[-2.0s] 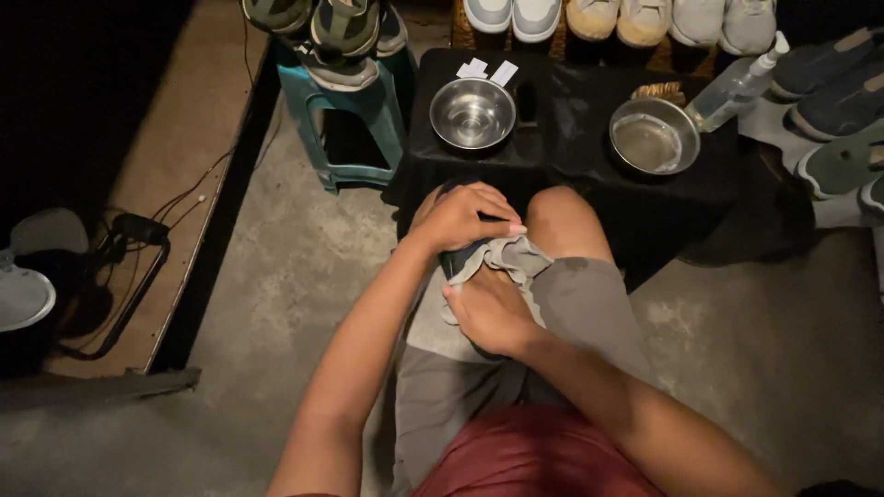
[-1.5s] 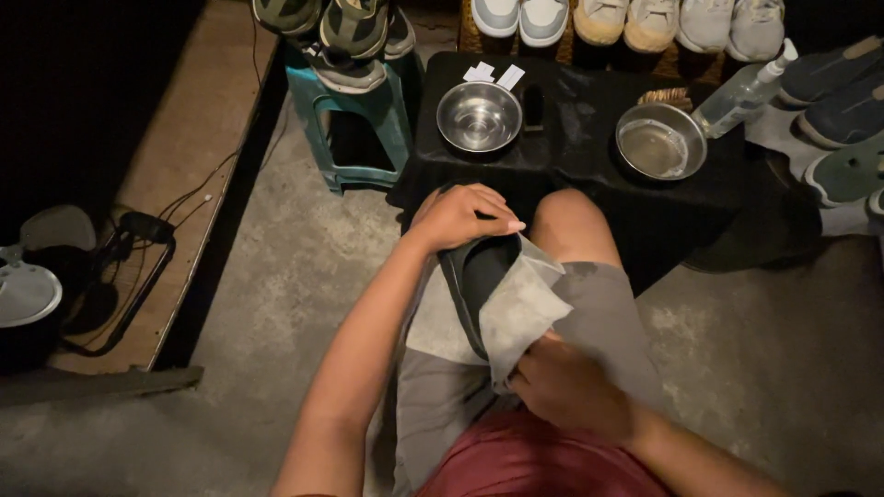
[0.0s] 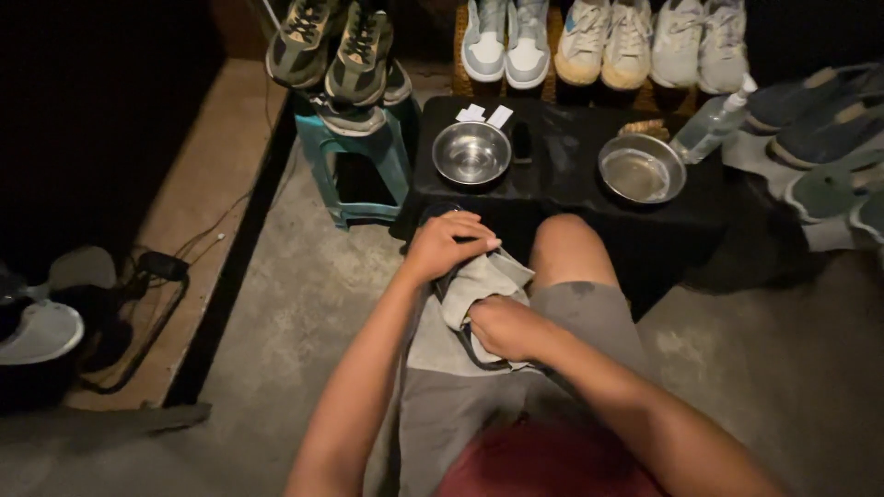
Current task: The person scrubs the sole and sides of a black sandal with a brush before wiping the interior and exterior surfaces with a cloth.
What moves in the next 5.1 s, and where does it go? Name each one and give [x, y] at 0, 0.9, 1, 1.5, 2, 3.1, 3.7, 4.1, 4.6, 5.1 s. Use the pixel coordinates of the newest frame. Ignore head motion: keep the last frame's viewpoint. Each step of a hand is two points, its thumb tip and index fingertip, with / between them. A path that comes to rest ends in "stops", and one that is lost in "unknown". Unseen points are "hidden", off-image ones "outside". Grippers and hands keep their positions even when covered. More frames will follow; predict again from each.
black slide sandal: [459, 287] [465, 295] [460, 298] [456, 293] [448, 298] [438, 301] [437, 299] [437, 303] [436, 289] [436, 295]
light grey cloth: [483, 293] [497, 310] [492, 307] [487, 312] [483, 314] [477, 311] [475, 320] [471, 311] [464, 303] [462, 313]
left hand: [496, 243]/[493, 239] [508, 250]/[508, 244] [508, 251]/[508, 243] [487, 250]/[489, 243] [481, 263]/[483, 247] [470, 262]/[468, 250] [467, 252]/[468, 243] [469, 259]/[470, 250] [474, 256]/[473, 249] [470, 255]/[467, 244]
right hand: [471, 319]/[486, 328] [507, 343]/[484, 345] [504, 335]/[481, 334] [450, 275]/[453, 288] [491, 339]/[482, 343] [472, 319]/[461, 328] [437, 296]/[442, 294] [459, 320]/[455, 329] [414, 315]/[438, 318] [442, 376]/[447, 338]

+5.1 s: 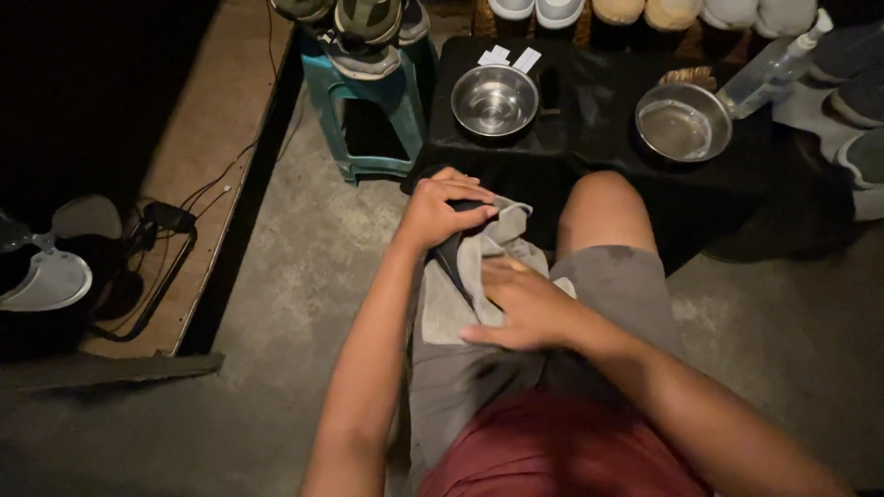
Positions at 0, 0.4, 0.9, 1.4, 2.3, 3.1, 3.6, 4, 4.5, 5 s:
black slide sandal: [456, 254] [451, 246] [455, 257] [463, 249] [474, 253] [465, 259] [469, 256] [458, 280] [464, 294] [473, 286]
light grey cloth: [483, 273] [481, 268] [506, 264] [498, 270] [527, 284] [511, 250] [509, 282] [565, 237] [526, 255] [522, 237]
left hand: [493, 212]/[491, 200] [492, 208]/[490, 198] [496, 213]/[497, 203] [496, 209]/[487, 201] [479, 216]/[482, 196] [475, 203]/[487, 191] [487, 208]/[497, 201] [493, 257]/[505, 242] [510, 262]/[515, 254] [512, 261]/[518, 254]
right hand: [462, 338]/[466, 299] [449, 340]/[470, 275] [429, 306]/[467, 259] [449, 260]/[470, 232] [566, 295]/[554, 298] [460, 253]/[468, 233] [528, 315]/[509, 317] [643, 203]/[588, 183] [499, 224]/[482, 226] [519, 240]/[515, 236]

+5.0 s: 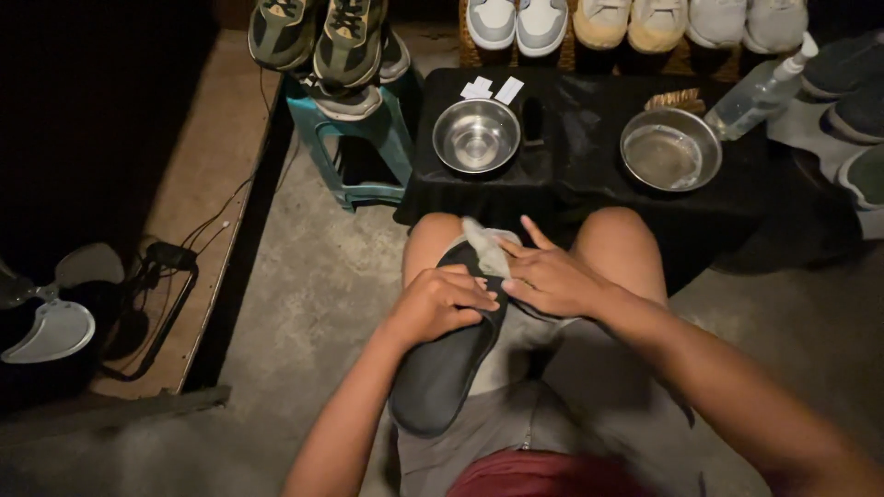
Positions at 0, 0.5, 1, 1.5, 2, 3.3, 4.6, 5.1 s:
light grey cloth: [504, 283] [466, 248] [472, 253] [481, 257] [529, 286] [493, 270] [516, 281] [515, 288]
left hand: [490, 314]/[495, 307] [479, 296]/[481, 291] [490, 305]/[489, 295] [476, 301]/[472, 301] [500, 314]/[492, 307] [492, 326]/[479, 304] [501, 345]/[493, 303] [492, 362]/[495, 321]
right hand: [499, 288]/[498, 281] [461, 286]/[467, 258] [497, 272]/[471, 269] [486, 277]/[471, 274] [479, 245]/[514, 287] [466, 249]/[453, 257] [518, 324]/[483, 266] [523, 334]/[455, 269]

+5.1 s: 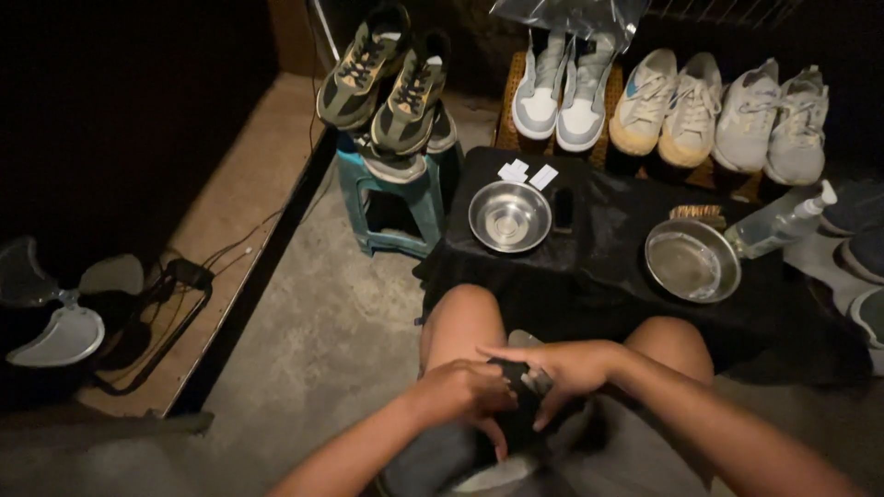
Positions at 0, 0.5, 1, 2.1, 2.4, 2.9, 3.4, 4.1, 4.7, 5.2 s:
black slide sandal: [467, 428] [470, 413] [465, 420] [480, 409] [479, 423] [475, 416] [467, 416] [493, 423] [539, 450] [541, 404]
light grey cloth: [536, 378] [549, 325] [520, 339] [559, 332] [537, 334] [556, 372] [555, 376] [544, 433] [582, 366] [550, 418]
left hand: [503, 451]/[511, 407] [493, 415]/[497, 377] [510, 430]/[508, 383] [516, 428]/[524, 368] [518, 431]/[525, 373] [522, 435]/[534, 373] [503, 426]/[513, 363] [493, 385]/[495, 347] [580, 450]/[573, 415] [567, 402]/[564, 376]
right hand: [539, 428]/[478, 348] [557, 334]/[548, 310] [525, 371]/[522, 368] [539, 328]/[537, 317] [533, 357]/[517, 353] [554, 323]/[548, 325] [562, 356]/[575, 332] [561, 445]/[547, 411] [568, 373]/[567, 333] [536, 440]/[536, 399]

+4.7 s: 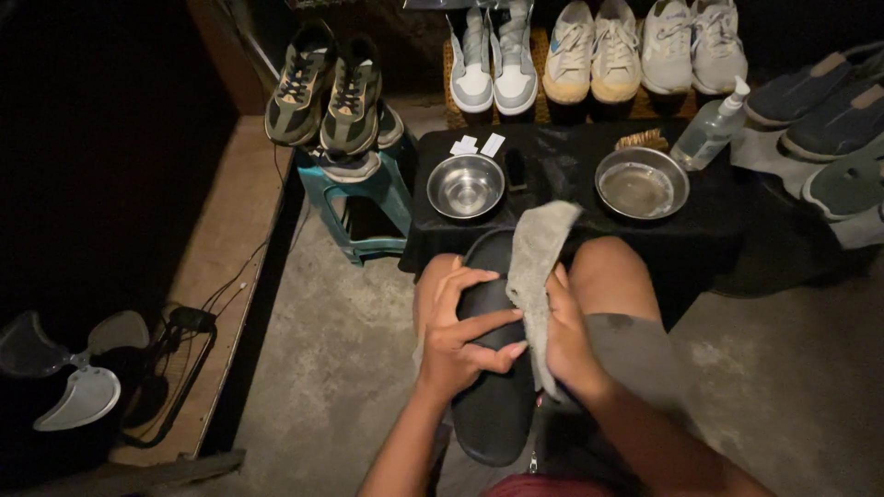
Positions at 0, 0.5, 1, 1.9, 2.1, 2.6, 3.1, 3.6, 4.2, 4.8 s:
black slide sandal: [495, 352] [480, 306] [528, 324] [488, 305] [484, 305] [472, 289] [490, 268] [517, 277] [492, 286] [453, 237]
light grey cloth: [536, 283] [524, 342] [606, 262] [594, 229] [577, 223] [552, 218] [606, 196] [600, 245] [552, 290] [528, 316]
left hand: [529, 341]/[518, 315] [503, 298]/[494, 276] [574, 378]/[570, 347] [576, 374]/[593, 322] [582, 365]/[588, 336] [562, 333]/[558, 336] [565, 318]/[558, 328] [558, 311]/[554, 275] [514, 273]/[512, 248] [458, 209]/[459, 192]
right hand: [524, 292]/[517, 258] [514, 363]/[509, 329] [565, 297]/[571, 251] [600, 277]/[606, 249] [591, 255]/[576, 244] [611, 248]/[537, 239] [589, 224]/[614, 234] [555, 271]/[566, 266] [545, 295]/[535, 278] [541, 335]/[533, 319]

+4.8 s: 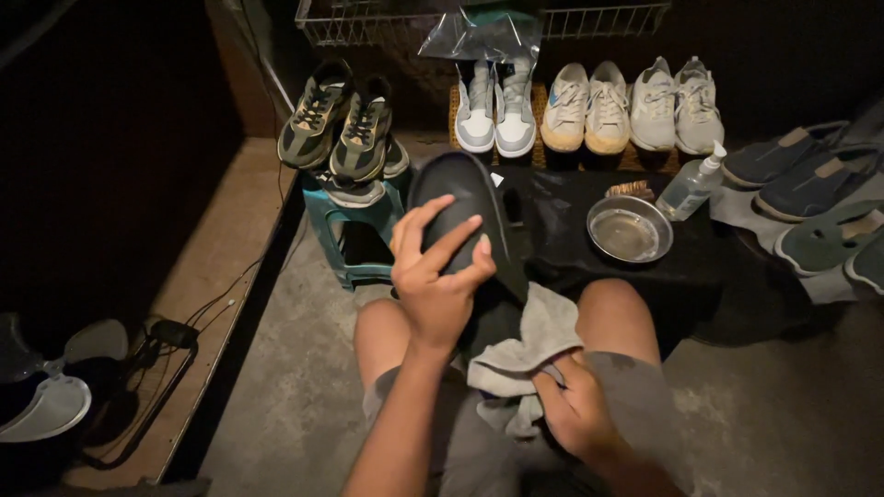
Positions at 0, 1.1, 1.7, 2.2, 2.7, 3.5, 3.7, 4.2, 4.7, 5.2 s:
black slide sandal: [470, 262] [533, 305] [529, 263] [537, 255] [555, 245] [526, 248] [525, 259] [532, 273] [565, 274] [552, 265]
light grey cloth: [528, 348] [605, 266] [590, 254] [559, 303] [578, 293] [572, 295] [581, 286] [567, 308] [623, 250] [628, 263]
left hand: [475, 237]/[479, 222] [529, 361]/[546, 281] [538, 300]/[500, 270] [523, 276]/[501, 283] [540, 282]/[548, 254] [523, 281]/[526, 260] [528, 296]/[530, 273] [528, 274]/[521, 253] [576, 294]/[570, 273] [549, 320]/[572, 304]
right hand: [540, 367]/[532, 351] [612, 250]/[606, 265] [589, 267]/[587, 269] [564, 324]/[565, 295] [559, 303]/[558, 314] [549, 321]/[556, 285] [570, 303]/[574, 292] [568, 315]/[565, 287] [629, 231]/[615, 252] [618, 224]/[636, 198]

